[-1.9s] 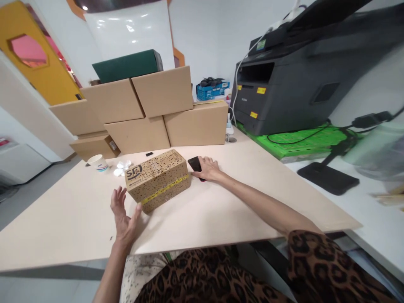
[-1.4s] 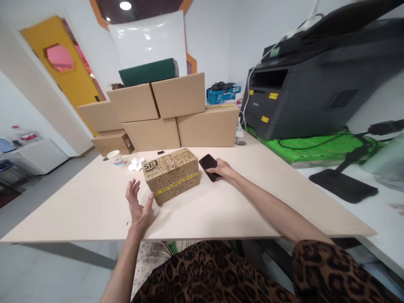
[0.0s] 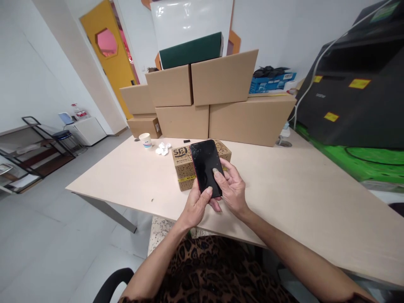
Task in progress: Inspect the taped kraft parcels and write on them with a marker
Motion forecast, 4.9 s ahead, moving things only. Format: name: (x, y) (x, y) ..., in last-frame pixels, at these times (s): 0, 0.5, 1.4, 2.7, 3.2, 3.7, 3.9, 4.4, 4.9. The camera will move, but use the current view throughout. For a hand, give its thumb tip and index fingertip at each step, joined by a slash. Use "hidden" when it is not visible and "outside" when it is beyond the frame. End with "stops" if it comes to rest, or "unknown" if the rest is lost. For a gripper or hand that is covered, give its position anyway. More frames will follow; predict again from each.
speckled kraft parcel with yellow tape: (194, 165) (194, 165) (194, 165) (194, 165) (194, 165) (203, 163) (198, 159) (170, 153) (176, 154)
black smartphone: (208, 169) (207, 170) (220, 178) (258, 174) stops
left hand: (213, 188)/(211, 179) (211, 189)/(210, 179) (218, 200)/(220, 188) (201, 199)/(197, 179) (181, 188)/(176, 173) (170, 161)/(178, 154) (168, 154)/(177, 152) (141, 159)/(153, 152) (147, 158)/(161, 153)
right hand: (214, 170)/(215, 160) (211, 177)/(215, 160) (224, 195)/(224, 191) (257, 182)/(263, 181) (270, 186)/(274, 180) (232, 149)/(218, 151) (230, 143)/(211, 145) (220, 138)/(215, 135) (228, 164)/(225, 159)

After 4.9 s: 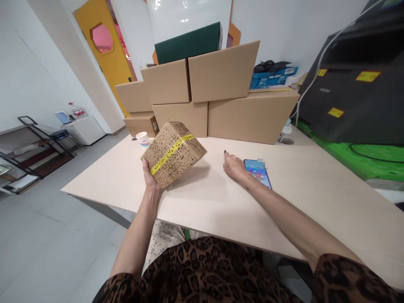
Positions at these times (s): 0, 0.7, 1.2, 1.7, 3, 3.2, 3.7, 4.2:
speckled kraft parcel with yellow tape: (173, 154) (170, 153) (171, 154) (179, 154) (205, 170) (200, 173) (203, 172) (219, 160)
black smartphone: (258, 173) (249, 164) (242, 153) stops
black marker: (225, 154) (234, 160) (223, 154) hidden hidden hidden hidden hidden
left hand: (144, 159)/(158, 153) (143, 159)/(156, 153) (144, 160)/(157, 153) (153, 155)/(163, 150) (170, 160)/(180, 159) (162, 157)/(171, 156) (170, 159)/(182, 162) (198, 172)/(200, 169)
right hand: (227, 163)/(224, 158) (254, 178)/(243, 175) (223, 166)/(220, 166) (219, 153)/(213, 156) (243, 156)/(228, 151) (234, 160)/(224, 153) (230, 159)/(223, 157) (220, 168)/(218, 175)

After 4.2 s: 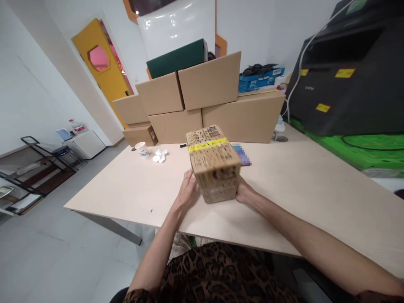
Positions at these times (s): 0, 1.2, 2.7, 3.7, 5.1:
speckled kraft parcel with yellow tape: (213, 163) (209, 163) (206, 153) (206, 163) (207, 161)
left hand: (197, 176)/(199, 174) (184, 161)/(188, 144) (192, 170)/(199, 161) (187, 169)/(196, 158) (186, 165)/(188, 166)
right hand: (219, 171)/(217, 178) (231, 158)/(221, 149) (228, 159)/(222, 152) (227, 164)/(219, 150) (231, 157)/(227, 157)

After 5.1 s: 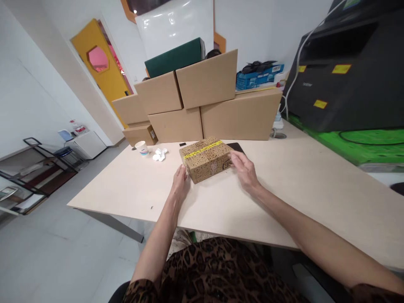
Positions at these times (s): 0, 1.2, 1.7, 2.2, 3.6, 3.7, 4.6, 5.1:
speckled kraft parcel with yellow tape: (206, 159) (196, 152) (210, 173) (206, 171) (197, 156) (199, 157) (206, 166) (219, 150)
left hand: (185, 163)/(187, 164) (171, 163)/(174, 158) unknown
right hand: (229, 155)/(225, 154) (217, 169)/(219, 163) (223, 161)/(213, 160) (224, 167)/(212, 154) (220, 159)/(216, 154) (218, 163)/(216, 155) (224, 160)/(220, 150) (234, 152)/(235, 145)

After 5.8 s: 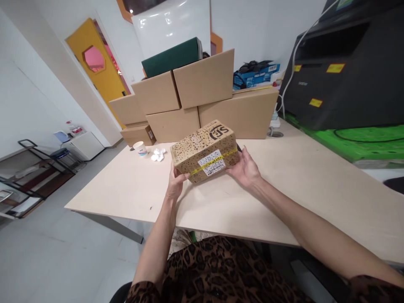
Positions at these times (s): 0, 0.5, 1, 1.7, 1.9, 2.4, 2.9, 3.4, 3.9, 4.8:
speckled kraft parcel with yellow tape: (205, 152) (213, 162) (214, 164) (210, 160) (212, 166) (215, 162) (206, 167) (198, 163) (205, 159) (212, 158)
left hand: (189, 174)/(180, 153) (193, 176)/(186, 156) (180, 161)/(187, 163) (178, 164)/(179, 157) (178, 165)/(183, 159) (197, 181)/(191, 158) (189, 173)/(185, 162) (161, 162)/(176, 160) (173, 164)/(178, 158) (190, 187)/(198, 167)
right hand: (243, 145)/(228, 148) (239, 149)/(230, 151) (246, 146)/(236, 148) (231, 152)/(231, 147) (234, 156)/(238, 141) (247, 148)/(237, 137) (233, 156)/(229, 150) (220, 165)/(221, 169) (222, 160)/(228, 147) unknown

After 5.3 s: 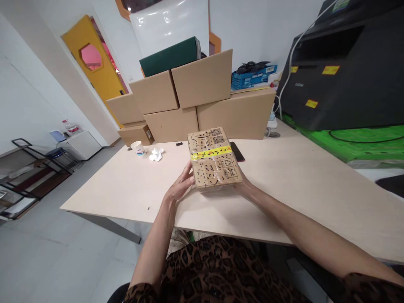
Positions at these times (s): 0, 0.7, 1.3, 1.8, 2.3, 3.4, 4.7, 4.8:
speckled kraft parcel with yellow tape: (214, 158) (207, 166) (206, 151) (199, 148) hidden hidden (191, 158) (191, 158)
black marker: (219, 150) (219, 150) (219, 150) (219, 150) (219, 150) (216, 153) (178, 129) (173, 127)
left hand: (195, 180)/(198, 164) (190, 167)/(197, 167) (185, 166)/(181, 161) (203, 176)/(181, 155) unknown
right hand: (222, 158)/(214, 160) (215, 164)/(212, 172) (219, 158)/(214, 158) (213, 163)/(208, 158) (224, 156)/(223, 154) (220, 149)/(221, 151) (206, 134)/(210, 141) (203, 134)/(207, 143)

